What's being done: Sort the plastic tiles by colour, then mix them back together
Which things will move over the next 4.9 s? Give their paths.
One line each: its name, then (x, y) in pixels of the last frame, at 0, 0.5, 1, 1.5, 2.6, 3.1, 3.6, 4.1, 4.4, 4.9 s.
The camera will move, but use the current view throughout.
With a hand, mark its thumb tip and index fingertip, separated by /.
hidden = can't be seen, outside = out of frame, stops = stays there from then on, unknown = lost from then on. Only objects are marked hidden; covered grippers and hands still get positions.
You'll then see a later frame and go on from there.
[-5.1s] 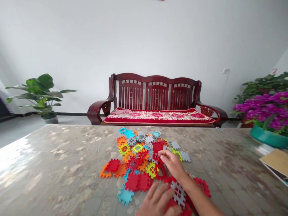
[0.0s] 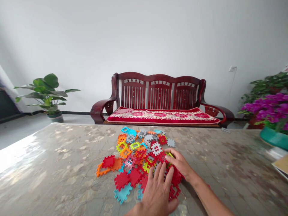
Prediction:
pile of colourful plastic tiles: (143, 161) (143, 160) (142, 159) (141, 156) (142, 157) (145, 159) (146, 165) stops
left hand: (180, 202)/(173, 168) (177, 198)/(173, 167) (164, 181)/(173, 171) (155, 168)/(160, 168) (159, 175)/(162, 168) (152, 164)/(157, 162) (130, 137)/(128, 132) (136, 139)/(134, 140) (131, 132)/(130, 130) (133, 137)/(130, 129)
right hand: (166, 157)/(164, 152) (167, 153)/(165, 152) (165, 152)/(163, 149) (157, 155)/(154, 154) (161, 155)/(159, 153) (175, 151)/(172, 146) (176, 153)/(174, 148) stops

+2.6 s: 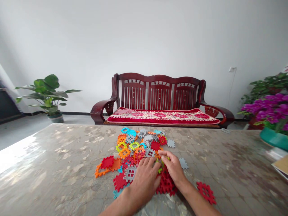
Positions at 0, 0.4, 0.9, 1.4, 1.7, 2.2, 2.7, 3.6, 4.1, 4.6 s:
pile of colourful plastic tiles: (142, 157) (144, 160) (146, 165) (146, 167) (146, 166) (145, 167) (145, 166) (145, 163) (147, 162) (149, 162)
left hand: (159, 176)/(162, 168) (152, 164)/(156, 163) (130, 138)/(128, 132) (136, 140)/(134, 141) (131, 133)/(130, 130) (133, 137)/(130, 130) (135, 133)/(132, 132) (141, 139)/(139, 127) unknown
right hand: (161, 155)/(159, 153) (175, 151)/(172, 147) (176, 153)/(174, 148) (175, 154)/(172, 150) (176, 153)/(173, 149) (176, 154)/(173, 150) (176, 154)/(172, 150) (174, 142)/(173, 139) (160, 133)/(160, 132) (159, 132)/(158, 130)

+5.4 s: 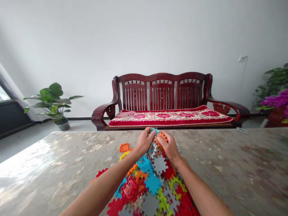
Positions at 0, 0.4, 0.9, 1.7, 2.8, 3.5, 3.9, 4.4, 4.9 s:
pile of colourful plastic tiles: (149, 178) (147, 195) (146, 197) (138, 184) (143, 174) (145, 173) (143, 171) (143, 169) (147, 174)
left hand: (154, 131)/(155, 132) (147, 160)/(150, 163) outside/(164, 210) outside outside (142, 153)/(148, 143) (125, 178)/(122, 159) (120, 180)/(120, 167) (136, 157)/(137, 144)
right hand: (158, 137)/(156, 133) (156, 153)/(152, 149) (163, 156)/(158, 152) (176, 117)/(170, 114) (179, 187)/(171, 163) (176, 159)/(178, 146) (171, 173)/(170, 154) (172, 169)/(170, 156) (172, 170)/(168, 157)

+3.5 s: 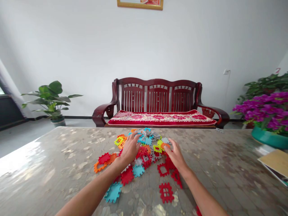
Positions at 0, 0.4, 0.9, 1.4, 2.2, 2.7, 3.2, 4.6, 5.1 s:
left hand: (140, 142)/(146, 135) (126, 162)/(124, 148) (122, 164)/(121, 155) (136, 146)/(137, 137) (134, 190)/(141, 171) (131, 164)/(135, 163) (129, 151)/(129, 140) unknown
right hand: (165, 147)/(168, 139) (161, 159)/(162, 145) (163, 157)/(161, 147) (163, 157)/(160, 148) (163, 157)/(160, 148) (163, 157)/(160, 149) (163, 158)/(160, 148) (162, 157)/(155, 147) (160, 143)/(157, 141)

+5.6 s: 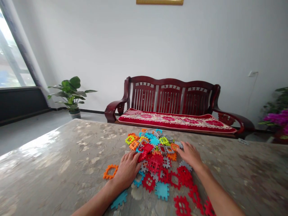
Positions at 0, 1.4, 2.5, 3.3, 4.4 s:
left hand: (140, 162)/(141, 154) (140, 162)/(142, 154) (143, 183)/(147, 154) (154, 175)/(152, 153) (167, 161)/(166, 141)
right hand: (179, 149)/(180, 143) (169, 172)/(165, 152) (165, 171)/(161, 155) (159, 169)/(154, 160) (170, 156)/(169, 143)

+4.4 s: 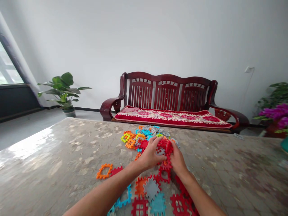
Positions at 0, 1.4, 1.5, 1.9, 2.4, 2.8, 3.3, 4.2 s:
left hand: (164, 159)/(163, 139) (142, 189)/(141, 176) (141, 179)/(138, 176) (141, 169)/(141, 156) (142, 168)/(140, 157) (147, 165)/(143, 158) (148, 167)/(146, 160) (150, 171)/(148, 162)
right hand: (167, 153)/(166, 140) (162, 170)/(156, 163) (163, 167)/(156, 163) (156, 175)/(151, 159) (154, 190)/(150, 160) (155, 190)/(152, 169) (156, 188)/(155, 172) (158, 182)/(150, 164)

